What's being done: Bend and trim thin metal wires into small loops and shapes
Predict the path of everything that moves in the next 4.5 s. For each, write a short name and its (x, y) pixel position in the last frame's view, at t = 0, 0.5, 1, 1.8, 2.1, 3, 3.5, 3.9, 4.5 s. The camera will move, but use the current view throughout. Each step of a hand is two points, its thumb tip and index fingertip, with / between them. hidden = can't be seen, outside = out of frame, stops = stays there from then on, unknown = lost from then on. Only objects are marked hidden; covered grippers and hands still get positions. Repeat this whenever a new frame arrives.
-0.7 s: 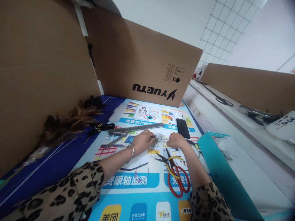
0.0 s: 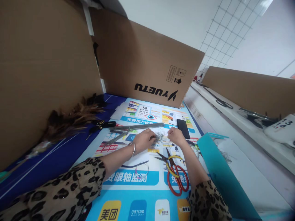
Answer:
thin metal wire piece: hidden (168, 128) (164, 132) (162, 133) (164, 130) (169, 126) (167, 129) (159, 132) (158, 132)
left hand: (155, 138)/(156, 137) (155, 137)/(156, 136) (154, 134)/(155, 133) (152, 130)/(154, 129) (154, 133)/(155, 132) (156, 138)/(157, 131) (155, 133)/(156, 133) stops
right hand: (171, 135)/(169, 134) (172, 131)/(168, 129) (167, 135)/(166, 134) (165, 134)/(164, 134) (167, 132)/(166, 132) (173, 127)/(172, 128) (170, 129)/(170, 129) (163, 133)/(162, 133) (165, 130)/(162, 132)

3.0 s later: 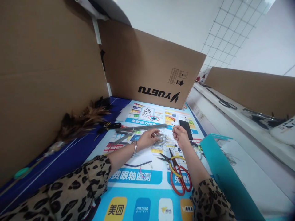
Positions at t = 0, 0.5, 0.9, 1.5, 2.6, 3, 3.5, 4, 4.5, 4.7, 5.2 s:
thin metal wire piece: (172, 127) (169, 130) (162, 133) (161, 133) (157, 134) (159, 130) (162, 131) (162, 133) stops
left hand: (159, 139)/(160, 132) (158, 134)/(159, 135) (158, 133)/(158, 137) (158, 133)/(159, 135) (157, 132)/(156, 136) (156, 130)/(157, 130) (159, 133)/(163, 134) stops
right hand: (175, 128)/(175, 129) (173, 130)/(172, 131) (166, 134)/(165, 134) (167, 131)/(164, 133) (158, 137)/(157, 137) (163, 131)/(163, 133) (166, 130)/(165, 131) (168, 130)/(166, 129) (170, 132)/(168, 131) (166, 139)/(164, 136) (167, 135)/(165, 139)

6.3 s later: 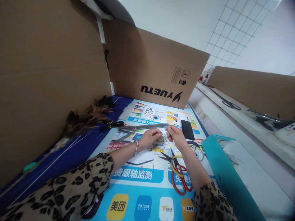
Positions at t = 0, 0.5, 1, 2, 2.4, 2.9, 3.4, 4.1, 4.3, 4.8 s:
left hand: (162, 135)/(161, 136) (160, 131)/(161, 133) (161, 133)/(162, 131) (162, 136)/(161, 136) (163, 137)/(163, 135) (163, 136)/(162, 138) (162, 136)/(161, 138) (159, 132)/(159, 134) (159, 132)/(159, 128) (159, 131)/(161, 133)
right hand: (170, 128)/(167, 130) (170, 128)/(168, 129) (170, 128)/(167, 129) (165, 132)/(165, 135) (168, 134)/(167, 135) (166, 138)/(167, 140) (165, 142)/(167, 143) (169, 130)/(168, 131) (167, 131)/(166, 132) (163, 135)/(164, 135)

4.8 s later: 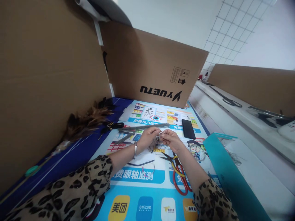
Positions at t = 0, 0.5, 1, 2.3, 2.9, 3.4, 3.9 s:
left hand: (159, 131)/(160, 133) (154, 125)/(156, 127) (155, 124)/(155, 128) (161, 132)/(161, 135) (160, 134)/(160, 136) (159, 131)/(160, 133) unknown

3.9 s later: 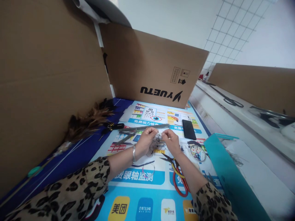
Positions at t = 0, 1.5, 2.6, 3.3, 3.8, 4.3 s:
right hand: (164, 134)/(163, 135) (164, 136)/(163, 139) (158, 139)/(159, 145) (167, 131)/(165, 136) (162, 136)/(162, 140) (163, 136)/(164, 142)

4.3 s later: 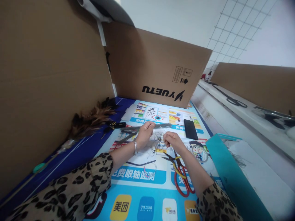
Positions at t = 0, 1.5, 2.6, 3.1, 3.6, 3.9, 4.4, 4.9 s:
thin metal wire piece: (159, 131) (164, 132) (167, 133) (164, 131) (165, 132) (166, 132) (167, 132) (164, 136)
left hand: (154, 125)/(155, 127) (161, 131)/(163, 132) (162, 131)/(163, 133) (161, 131)/(163, 131) (161, 133)/(164, 135) (163, 136)/(165, 137) (162, 132)/(162, 137) (164, 135)/(164, 140)
right hand: (164, 136)/(165, 141) (167, 135)/(166, 134) (171, 130)/(170, 135) (168, 132)/(166, 134) (169, 131)/(167, 133) (170, 130)/(168, 132) (173, 132)/(171, 134) (167, 136)/(166, 139)

